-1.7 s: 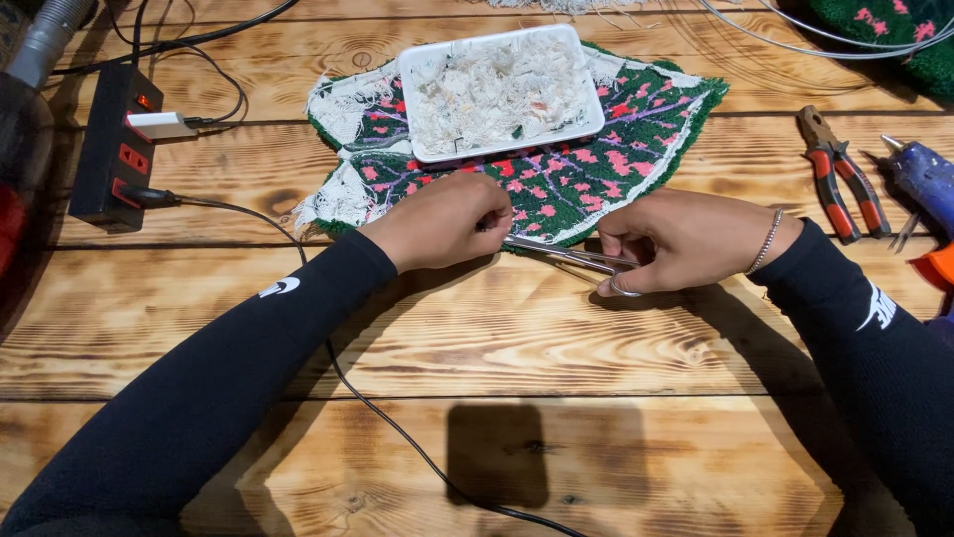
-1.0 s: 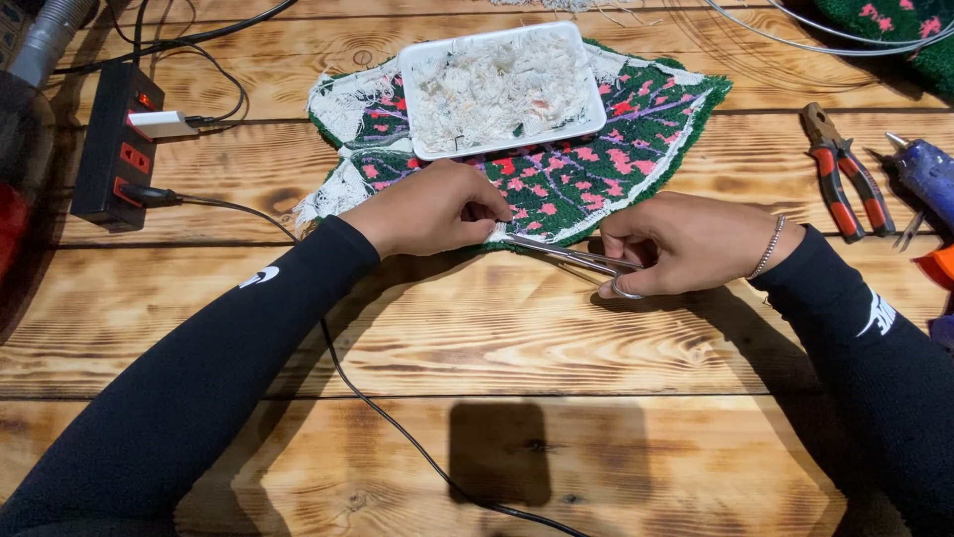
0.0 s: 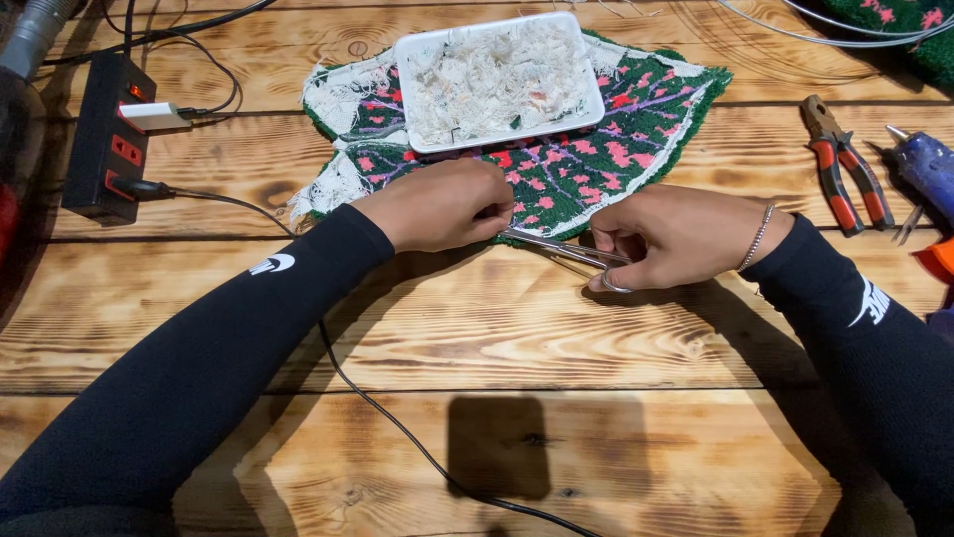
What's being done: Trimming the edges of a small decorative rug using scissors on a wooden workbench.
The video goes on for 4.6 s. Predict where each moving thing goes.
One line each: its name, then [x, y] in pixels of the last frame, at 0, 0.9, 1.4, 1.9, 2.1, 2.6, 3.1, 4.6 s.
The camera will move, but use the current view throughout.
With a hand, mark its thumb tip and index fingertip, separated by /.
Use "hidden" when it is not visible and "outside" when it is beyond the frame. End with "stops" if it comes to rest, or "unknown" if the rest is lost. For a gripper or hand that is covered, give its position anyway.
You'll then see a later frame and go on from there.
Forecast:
left hand: [504, 226]/[488, 218] [501, 221]/[483, 217] [501, 220]/[485, 213] [496, 215]/[486, 212] [493, 217]/[479, 214] [481, 224]/[488, 208] [495, 226]/[487, 216] [476, 127]/[477, 119]

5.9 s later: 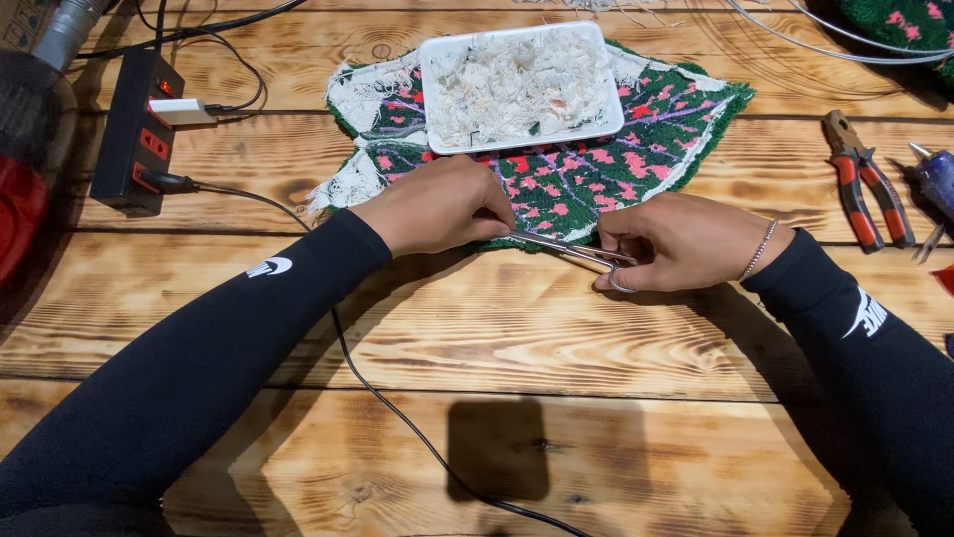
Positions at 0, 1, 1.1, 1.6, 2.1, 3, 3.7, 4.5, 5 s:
left hand: [503, 233]/[505, 225] [510, 213]/[488, 210] [510, 213]/[490, 210] [490, 101]/[483, 102] [499, 149]/[493, 145] [506, 215]/[499, 211] [505, 233]/[500, 225] [512, 215]/[493, 213] [510, 216]/[495, 209]
right hand: [594, 293]/[622, 262] [602, 280]/[624, 257] [601, 285]/[627, 260] [597, 290]/[625, 261] [599, 291]/[629, 262] [603, 287]/[622, 257] [598, 285]/[624, 256] [604, 283]/[626, 259] [611, 282]/[643, 259]

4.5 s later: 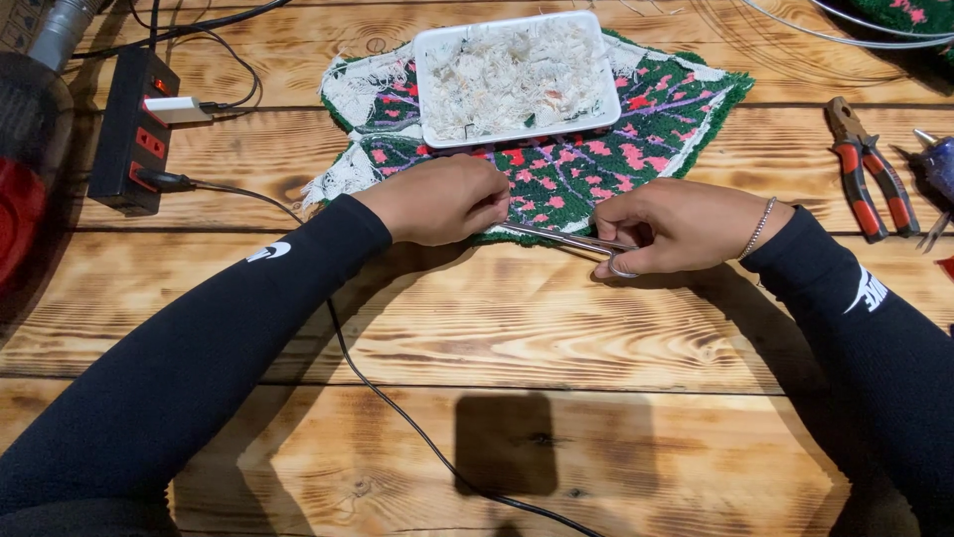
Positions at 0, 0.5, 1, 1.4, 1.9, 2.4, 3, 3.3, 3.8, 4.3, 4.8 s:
left hand: [508, 211]/[489, 208] [506, 211]/[491, 205] [505, 210]/[492, 204] [504, 211]/[491, 207] [497, 206]/[492, 203] [470, 81]/[459, 93] [469, 78]/[438, 97] [489, 193]/[490, 186] [488, 225]/[491, 216] [491, 219]/[480, 216] [494, 221]/[480, 217]

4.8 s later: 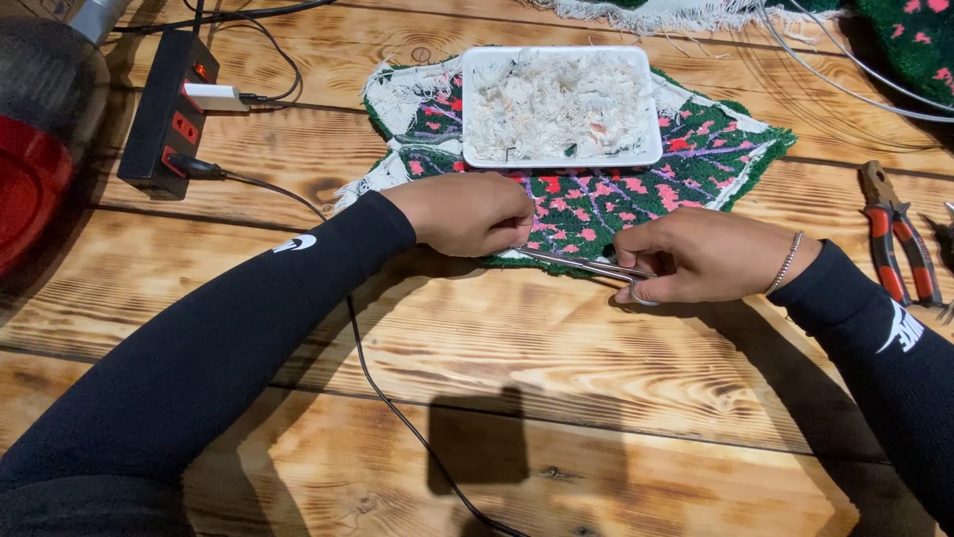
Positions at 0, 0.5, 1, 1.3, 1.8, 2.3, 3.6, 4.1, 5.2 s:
left hand: [523, 242]/[508, 236] [505, 250]/[517, 235] [516, 245]/[502, 240] [520, 242]/[504, 235] [534, 174]/[520, 173] [500, 116]/[496, 109] [499, 251]/[504, 238] [499, 248]/[507, 236] [510, 244]/[495, 236]

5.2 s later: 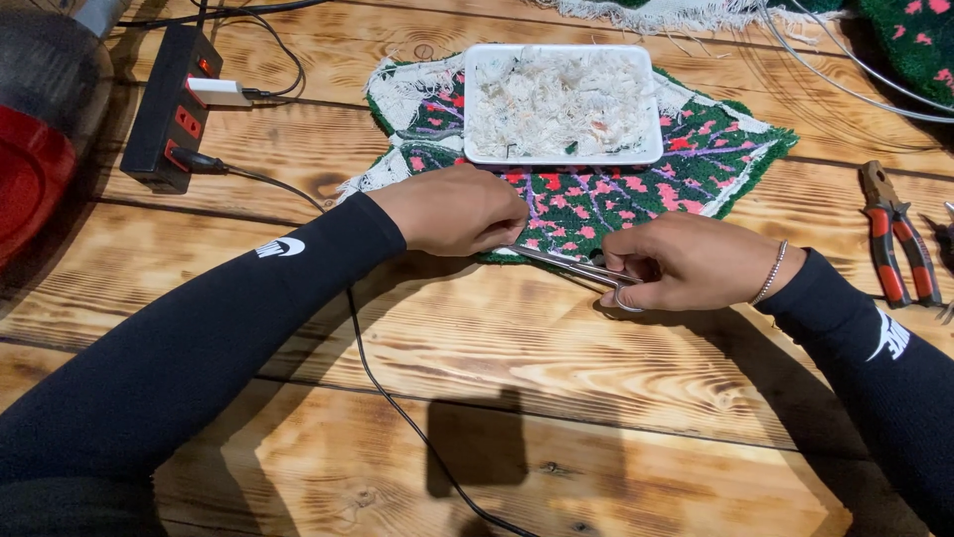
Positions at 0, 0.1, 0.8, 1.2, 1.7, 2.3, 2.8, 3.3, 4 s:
metal scissors: [575, 268] [577, 268] [576, 260] [579, 262] [568, 258] [562, 250] [561, 240] stops
left hand: [512, 242]/[497, 234] [513, 239]/[496, 231] [506, 115]/[495, 120] [486, 126]/[477, 120] [487, 239]/[483, 231] [472, 241]/[481, 225] stops
right hand: [602, 309]/[632, 280] [599, 308]/[631, 280] [601, 303]/[635, 271] [605, 307]/[639, 270] [599, 301]/[625, 260] [595, 289]/[619, 250] [595, 274]/[602, 248] [605, 266]/[595, 263] [597, 274]/[593, 271]

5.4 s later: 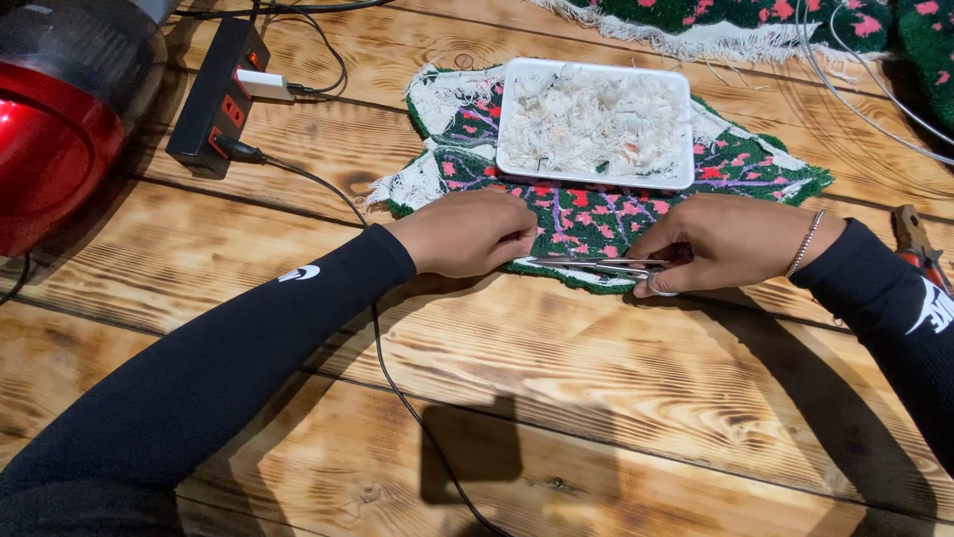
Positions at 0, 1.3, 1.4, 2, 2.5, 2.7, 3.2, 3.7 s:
metal scissors: [602, 267] [595, 272] [597, 270] [599, 269] [615, 259] [615, 253] [622, 251] [628, 246]
left hand: [526, 248]/[514, 245] [530, 247]/[521, 240] [531, 248]/[519, 241] [534, 235]/[522, 230] [561, 129]/[549, 130] [560, 119]/[546, 120] [550, 122]/[542, 123] [547, 126]/[539, 127]
right hand: [636, 301]/[629, 274] [626, 312]/[633, 298] [627, 311]/[638, 299] [632, 309]/[663, 295] [654, 298]/[667, 294] [656, 299]/[670, 290] [661, 296]/[683, 288] [656, 293]/[671, 278]

